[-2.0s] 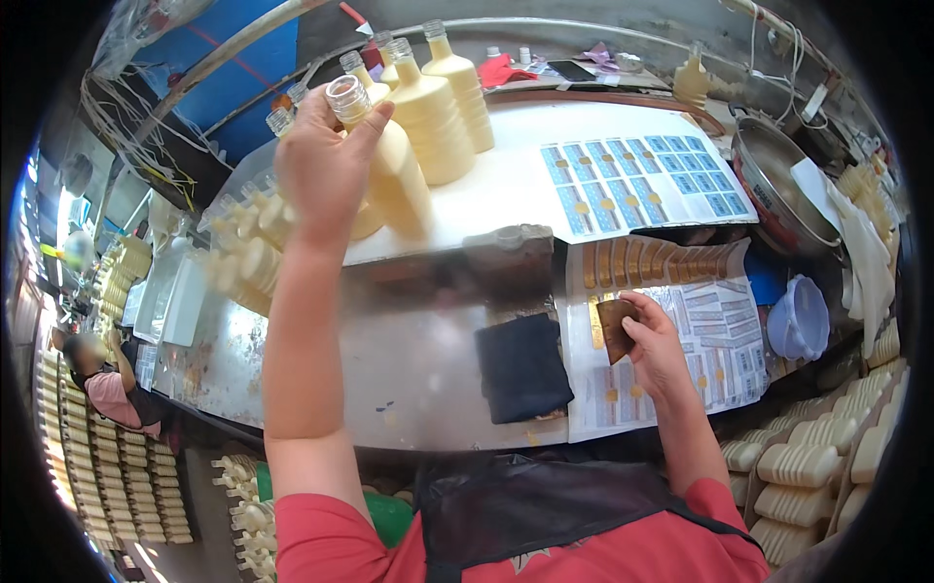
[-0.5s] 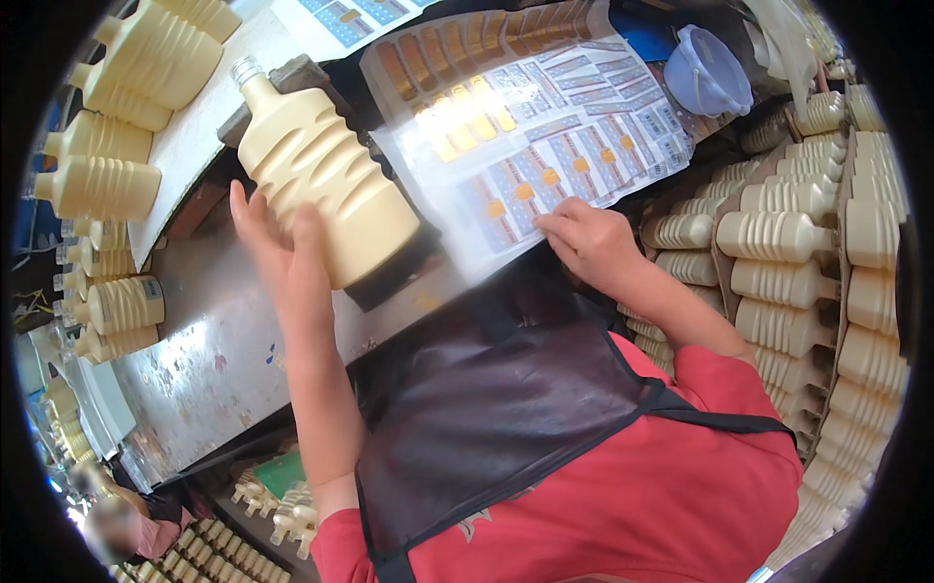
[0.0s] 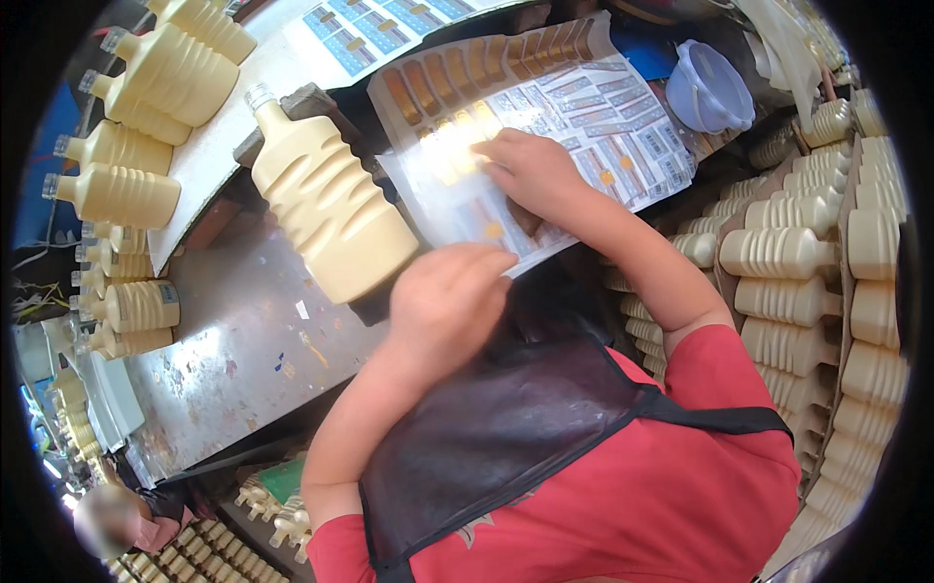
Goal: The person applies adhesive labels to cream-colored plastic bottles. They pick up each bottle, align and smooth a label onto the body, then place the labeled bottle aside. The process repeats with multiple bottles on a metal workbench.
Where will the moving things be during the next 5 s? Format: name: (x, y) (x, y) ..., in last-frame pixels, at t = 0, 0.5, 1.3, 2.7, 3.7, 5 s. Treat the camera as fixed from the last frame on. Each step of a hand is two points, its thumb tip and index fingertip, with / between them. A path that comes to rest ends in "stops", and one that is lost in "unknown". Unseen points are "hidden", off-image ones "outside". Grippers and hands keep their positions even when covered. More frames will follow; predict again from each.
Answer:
cream ribbed plastic bottle: (330, 204) (330, 204) (330, 204) (345, 209) (350, 203) (354, 209)
brown flat scraper card: (525, 216) (505, 212) (510, 201) (380, 200) (399, 169) (406, 173)
gold strip label: hidden (449, 165) (450, 153) (299, 155) (311, 155) (313, 155)
left hand: (495, 279)/(507, 257) (504, 272)/(510, 252) (443, 163)/(466, 177) (275, 176)/(283, 188) (279, 160)/(282, 152) (281, 158)/(282, 155)
right hand: (492, 163)/(480, 153) (472, 164)/(463, 153) (468, 151)/(466, 152) (324, 127)/(342, 129) (329, 113)/(318, 125) (349, 118)/(325, 120)

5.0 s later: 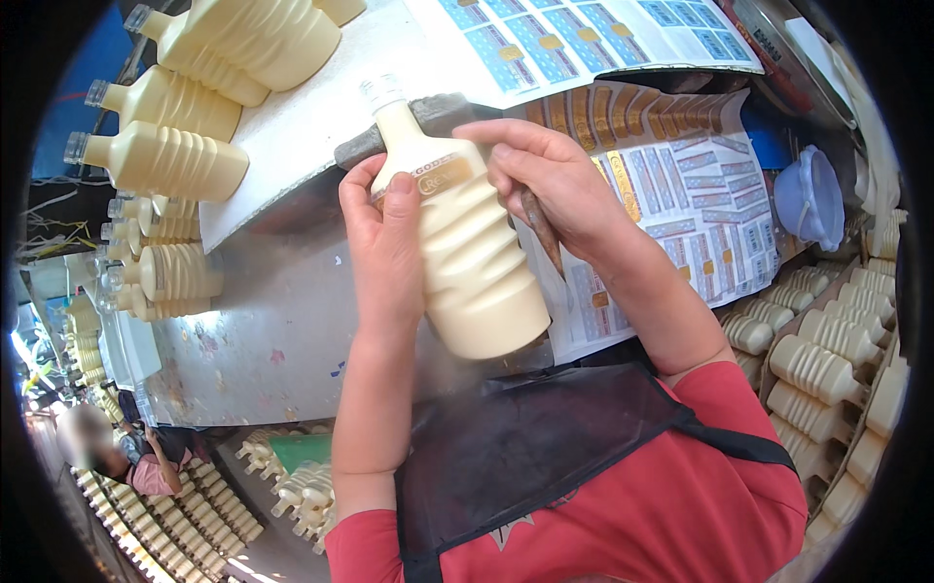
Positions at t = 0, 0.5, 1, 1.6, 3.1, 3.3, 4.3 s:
cream ribbed plastic bottle: (467, 245) (461, 247) (472, 242) (484, 239) (495, 235) (499, 238) (475, 241)
brown flat scraper card: (541, 230) (530, 245) (535, 242) (537, 253) (527, 251) (532, 245) (561, 262)
left hand: (396, 171)/(390, 158) (343, 187)/(380, 163) (372, 181)/(396, 161) (444, 219)/(407, 165) (451, 218)/(398, 175) (457, 226)/(409, 179) (430, 235)/(397, 174)
right hand: (491, 145)/(454, 133) (456, 158)/(444, 143) (462, 161)/(451, 141) (464, 172)/(474, 139) (444, 175)/(458, 142) (449, 173)/(462, 135) (507, 183)/(478, 154)

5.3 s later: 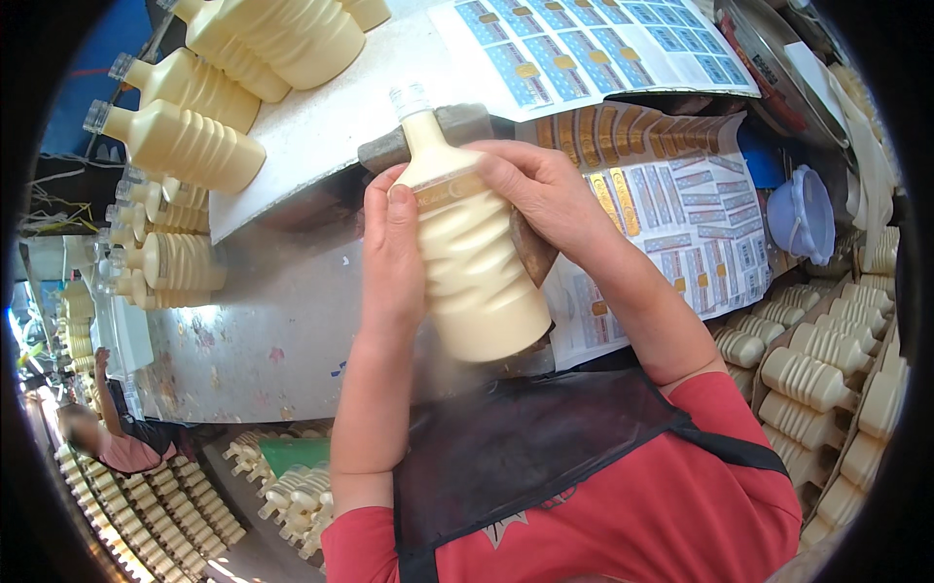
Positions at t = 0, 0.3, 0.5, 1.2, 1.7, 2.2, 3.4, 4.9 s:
cream ribbed plastic bottle: (471, 251) (471, 249) (474, 250) (470, 261) (472, 254) (463, 264) (470, 273) (476, 251)
brown flat scraper card: (534, 251) (543, 242) (539, 248) (450, 176) (449, 188) (385, 171) (406, 129) (498, 151)
left hand: (391, 185)/(416, 166) (394, 184)/(416, 166) (398, 183)/(419, 166) (412, 180)/(414, 166) (389, 185)/(420, 162) (353, 195)/(415, 162) (366, 181)/(432, 147) (395, 181)/(432, 160)
right hand: (476, 162)/(462, 157) (478, 161)/(465, 158) (475, 162)/(466, 155) (475, 169)/(471, 130) (495, 205)/(484, 178) (423, 199)/(408, 166) (437, 141)/(424, 84) (493, 163)/(479, 133)

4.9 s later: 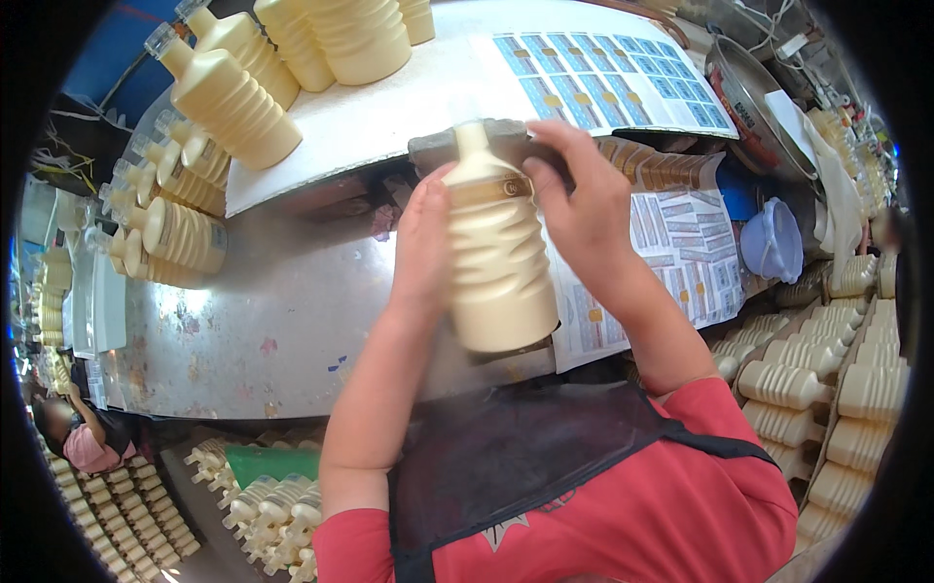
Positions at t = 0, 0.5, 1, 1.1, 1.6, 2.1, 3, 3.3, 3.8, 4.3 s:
cream ribbed plastic bottle: (495, 251) (500, 212) (496, 242) (495, 242) (493, 240) (479, 256) (482, 245) (486, 242) (490, 248) (491, 248)
brown flat scraper card: (537, 157) (531, 151) (526, 145) (527, 146) (518, 147) hidden hidden (653, 197) (631, 266) (593, 352)
gold strip label: (486, 191) (490, 187) (482, 189) (482, 189) (476, 190) (472, 191) (465, 193) (473, 185) (483, 179) (480, 176)
blue patterned label with gold seal: (626, 99) (626, 99) (626, 99) (626, 99) (626, 99) (626, 99) (625, 102) (627, 123) (514, 323) (510, 315)
left hand: (432, 177)/(462, 166) (393, 209)/(429, 181) (509, 258)/(433, 182) (504, 259)/(426, 184) (502, 254)/(428, 193) (489, 247)/(428, 195) (477, 268)/(410, 214) (491, 311)/(423, 255) (515, 341)/(435, 268) (450, 306)/(432, 264)
right hand: (531, 167)/(523, 140) (422, 238)/(425, 226) (533, 144)/(541, 113) (535, 145)/(545, 113) (530, 169)/(529, 143) (473, 196)/(472, 167) (635, 137)/(626, 118) (645, 137)/(641, 128) (554, 347)/(558, 343) (572, 332)/(567, 317)

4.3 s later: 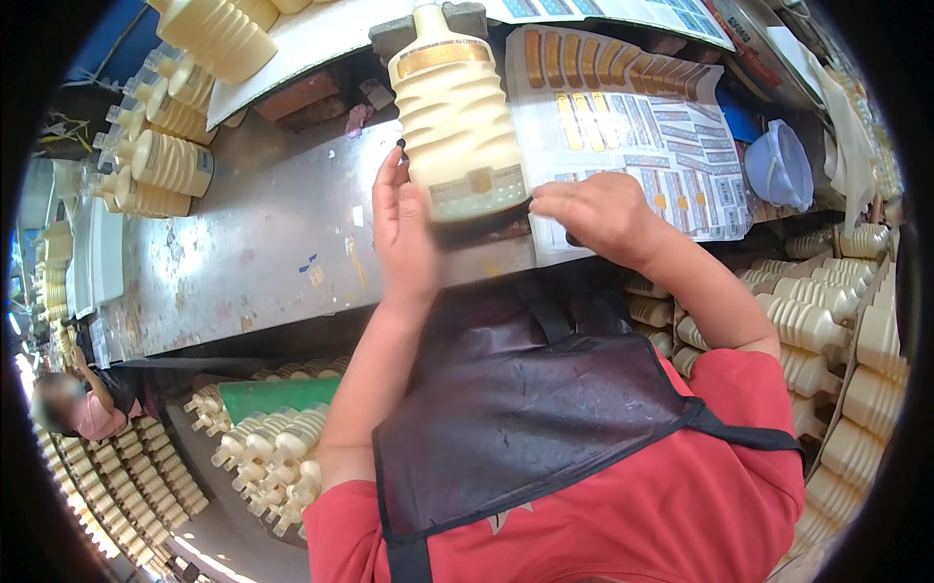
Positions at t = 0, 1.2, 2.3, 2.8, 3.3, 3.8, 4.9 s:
brown flat scraper card: (575, 238) (555, 247) (579, 264) (568, 247) (552, 253) (553, 252) (550, 197)
blue patterned label with gold seal: (477, 191) (471, 188) (455, 184) (472, 191) (471, 190) (477, 193) (482, 190)
left hand: (413, 184)/(399, 150) (431, 185)/(412, 160) (445, 206)/(409, 163) (451, 212)/(410, 169) (442, 187)/(412, 166) (444, 187)/(414, 165) (459, 187)/(412, 158)
right hand: (551, 215)/(543, 197) (504, 173)/(503, 145) (550, 197)/(513, 162) (539, 181)/(514, 159) (504, 176)/(500, 156) (512, 171)/(506, 157) (556, 174)/(563, 163)

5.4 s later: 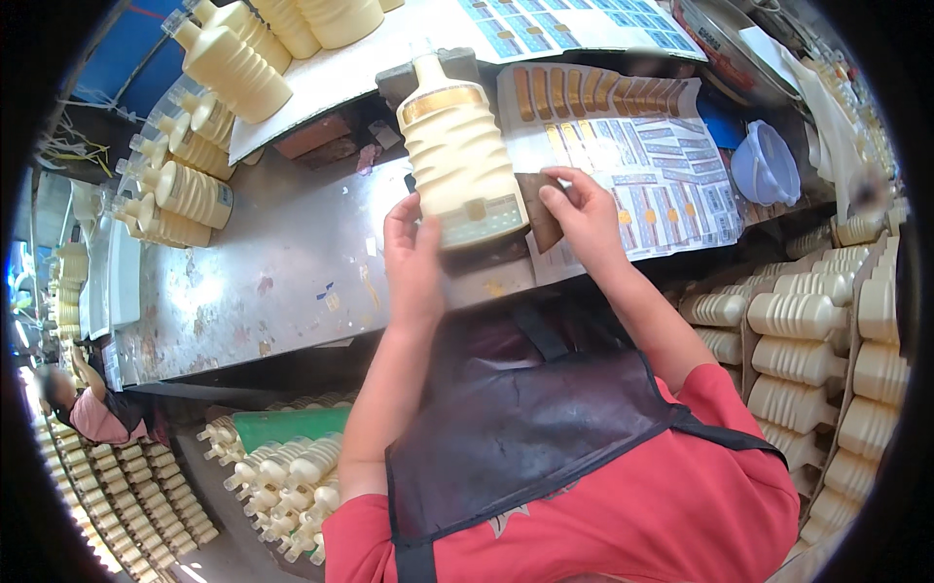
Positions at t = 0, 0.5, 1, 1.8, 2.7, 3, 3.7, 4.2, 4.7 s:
brown flat scraper card: (540, 210) (506, 203) (451, 235) (500, 239) (536, 226) (525, 217) (484, 244) (469, 213) (517, 202)
blue patterned label with gold seal: (479, 220) (492, 210) (497, 200) (463, 227) (477, 225) (472, 225) (474, 220) (481, 214) (488, 207)
left hand: (435, 218)/(416, 193) (479, 237)/(427, 188) (486, 230)/(438, 186) (455, 229)/(411, 196) (428, 214)/(407, 190) (424, 221)/(410, 193) (463, 242)/(416, 202) (479, 235)/(429, 193) (475, 239)/(422, 198)
right hand: (546, 193)/(545, 176) (537, 216)/(526, 199) (503, 257)/(477, 241) (509, 220)/(514, 198) (544, 207)/(543, 195) (532, 200)/(535, 183) (513, 243)/(517, 230) (503, 233)/(487, 225) (477, 253)/(452, 230)

